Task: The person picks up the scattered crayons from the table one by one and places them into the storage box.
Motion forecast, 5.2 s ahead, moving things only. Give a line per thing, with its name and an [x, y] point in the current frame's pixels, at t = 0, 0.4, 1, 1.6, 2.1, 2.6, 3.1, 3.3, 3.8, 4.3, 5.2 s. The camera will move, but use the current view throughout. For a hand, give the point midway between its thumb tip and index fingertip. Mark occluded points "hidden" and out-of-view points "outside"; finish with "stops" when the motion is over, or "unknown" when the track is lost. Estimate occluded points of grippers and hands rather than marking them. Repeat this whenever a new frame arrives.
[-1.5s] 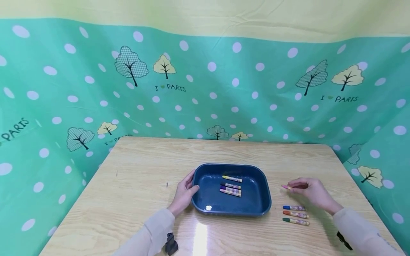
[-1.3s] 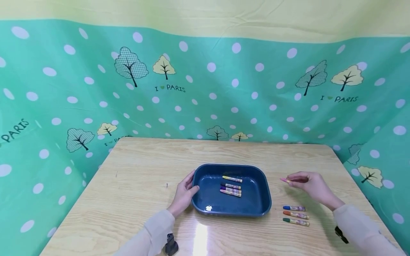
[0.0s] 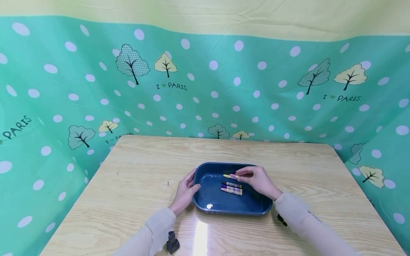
blue crayon: [295, 207] [295, 207] [295, 207] [295, 207] [295, 207] [295, 207] [295, 207] [295, 207] [295, 207] [295, 204] [274, 177]
right hand: [235, 177] [231, 178] [230, 176] [232, 173] [251, 171] [279, 177] [291, 193] [292, 197] [293, 205] [292, 204] [272, 177]

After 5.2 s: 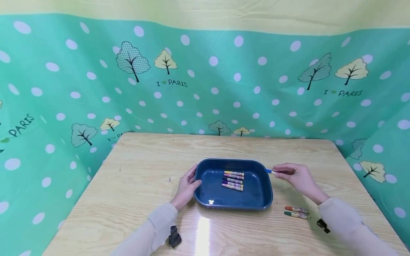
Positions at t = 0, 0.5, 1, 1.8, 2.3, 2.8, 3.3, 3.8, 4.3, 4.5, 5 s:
blue crayon: [275, 173] [250, 172] [239, 173] [236, 178] stops
right hand: [273, 173] [248, 172] [236, 172] [232, 173] [233, 172] [250, 174] [277, 183] [289, 199] [291, 206] stops

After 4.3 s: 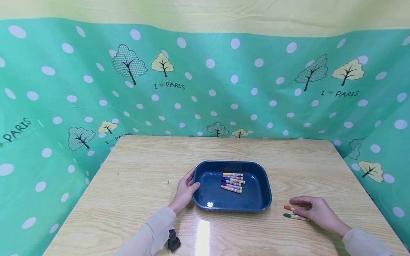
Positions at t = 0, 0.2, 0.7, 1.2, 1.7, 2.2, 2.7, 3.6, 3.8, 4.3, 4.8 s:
orange crayon: [295, 209] [295, 207] [295, 205] [282, 183] [252, 176] [231, 189] [231, 189] [228, 206] stops
right hand: [290, 207] [291, 208] [290, 206] [279, 184] [249, 176] [226, 188] [227, 189] [235, 182] [248, 181] [275, 189] [287, 211]

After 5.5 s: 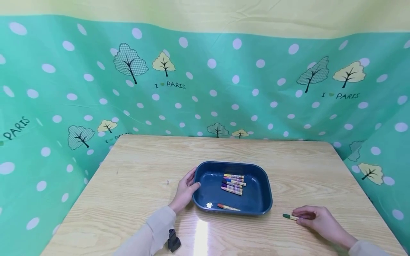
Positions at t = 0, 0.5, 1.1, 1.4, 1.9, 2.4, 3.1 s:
green crayon: [295, 218] [290, 204] [270, 185] [254, 185] [232, 190] [232, 191] [232, 203]
right hand: [293, 220] [290, 206] [271, 186] [252, 185] [231, 190] [229, 191] [229, 188]

